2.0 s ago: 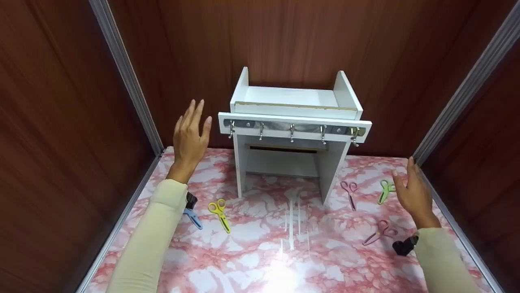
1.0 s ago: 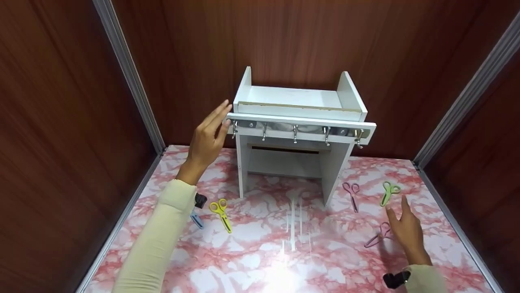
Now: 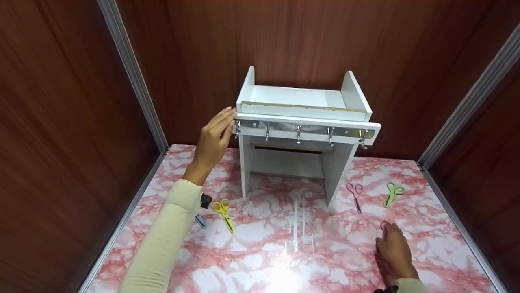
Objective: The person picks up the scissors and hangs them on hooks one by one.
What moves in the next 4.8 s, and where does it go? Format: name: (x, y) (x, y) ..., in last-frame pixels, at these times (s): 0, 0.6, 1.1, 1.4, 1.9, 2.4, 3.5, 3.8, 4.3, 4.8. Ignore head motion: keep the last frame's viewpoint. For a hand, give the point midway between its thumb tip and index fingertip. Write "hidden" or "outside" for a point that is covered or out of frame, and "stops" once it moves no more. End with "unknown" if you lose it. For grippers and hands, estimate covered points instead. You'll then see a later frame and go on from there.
right hand: (384, 228) (397, 231) (397, 241) (397, 244) (400, 249) (397, 249) (397, 251) (397, 250) (397, 250) (398, 246)

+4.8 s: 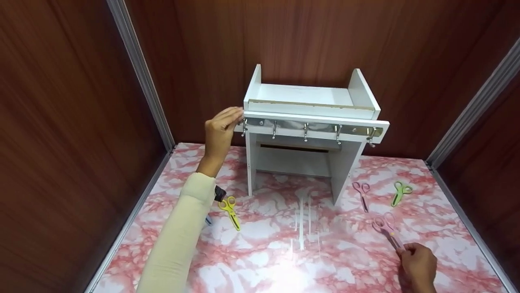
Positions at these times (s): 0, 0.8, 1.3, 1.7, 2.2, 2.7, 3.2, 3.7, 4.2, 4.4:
pink scissors: (391, 232) (391, 220) (392, 214) (390, 210) (390, 207) (391, 201) (387, 196) (386, 189) (382, 181) (381, 178)
right hand: (405, 245) (407, 233) (405, 226) (404, 223) (404, 218) (406, 213) (403, 208) (401, 202) (398, 194) (397, 192)

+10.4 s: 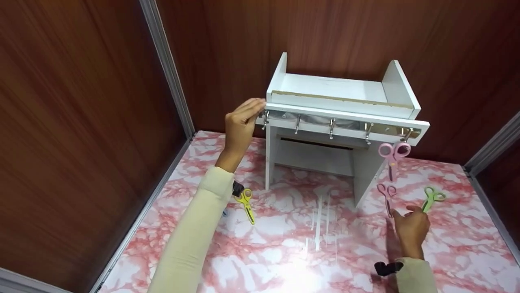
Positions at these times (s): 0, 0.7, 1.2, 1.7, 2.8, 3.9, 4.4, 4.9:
pink scissors: (388, 199) (388, 199) (388, 198) (389, 199) (388, 199) (390, 206) (392, 204) (398, 202)
right hand: (404, 206) (398, 211) (398, 214) (399, 216) (403, 219) (406, 222) (408, 223) (413, 221)

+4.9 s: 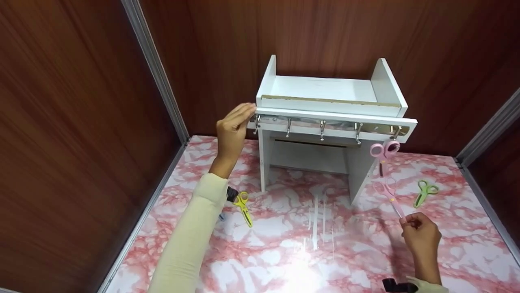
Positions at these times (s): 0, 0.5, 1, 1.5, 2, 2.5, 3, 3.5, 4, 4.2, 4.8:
pink scissors: (392, 199) (394, 198) (395, 199) (393, 200) (392, 201) (392, 200) (387, 196) (384, 189) (383, 179) (382, 177) (376, 173)
right hand: (407, 216) (409, 217) (410, 219) (407, 220) (406, 221) (406, 220) (402, 216) (399, 210) (399, 200) (398, 198) (393, 193)

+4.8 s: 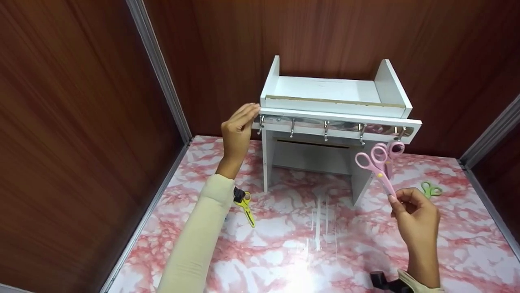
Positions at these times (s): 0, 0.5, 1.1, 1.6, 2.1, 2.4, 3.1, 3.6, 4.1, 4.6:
pink scissors: (379, 173) (374, 170) (366, 168) (364, 166) (364, 165) (363, 165) stops
right hand: (397, 194) (390, 190) (383, 187) (381, 184) (380, 184) (380, 183) (375, 181) (368, 182) (370, 179) (371, 179)

